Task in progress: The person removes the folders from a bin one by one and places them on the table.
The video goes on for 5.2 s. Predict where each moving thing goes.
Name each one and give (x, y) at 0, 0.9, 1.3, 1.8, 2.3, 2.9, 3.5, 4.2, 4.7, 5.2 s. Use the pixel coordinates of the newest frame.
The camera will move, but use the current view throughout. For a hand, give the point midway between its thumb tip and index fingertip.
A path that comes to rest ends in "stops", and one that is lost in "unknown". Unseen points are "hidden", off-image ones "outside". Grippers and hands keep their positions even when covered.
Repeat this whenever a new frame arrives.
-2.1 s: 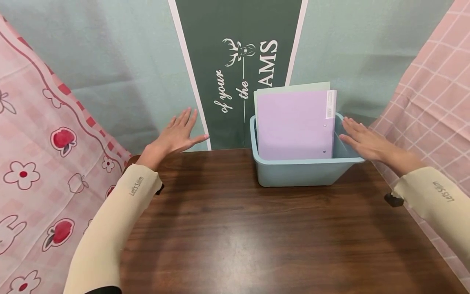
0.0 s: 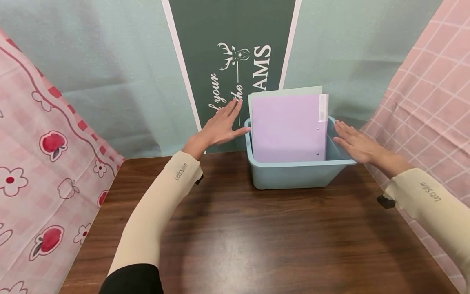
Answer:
left hand: (250, 113) (270, 109) (272, 110) (274, 111) (275, 108) (276, 108) (277, 111) (280, 125) stops

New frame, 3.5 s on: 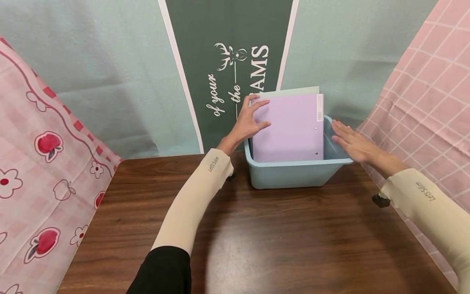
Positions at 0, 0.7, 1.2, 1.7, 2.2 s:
left hand: (275, 111) (278, 125) (278, 126) (277, 124) (275, 118)

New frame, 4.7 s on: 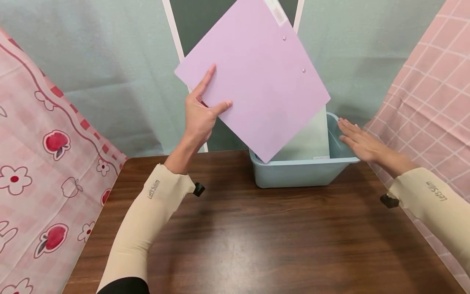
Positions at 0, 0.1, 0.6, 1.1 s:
purple folder: (255, 78) (253, 77) (237, 73) (219, 79)
left hand: (227, 82) (223, 80) (205, 78) (183, 80)

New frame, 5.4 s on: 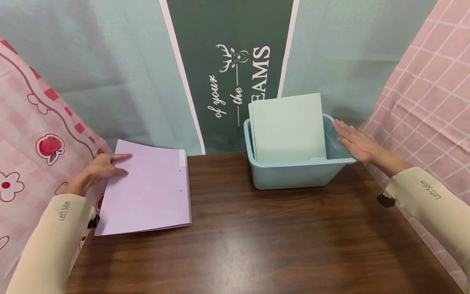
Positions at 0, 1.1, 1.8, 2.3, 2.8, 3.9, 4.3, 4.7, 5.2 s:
purple folder: (147, 189) (111, 175) hidden hidden hidden (121, 192) stops

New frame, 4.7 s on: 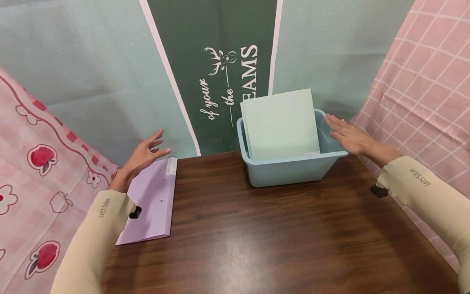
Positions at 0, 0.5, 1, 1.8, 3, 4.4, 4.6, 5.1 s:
left hand: (168, 140) (185, 135) (201, 130) (224, 120) (245, 109) (262, 109) (266, 112) (275, 118)

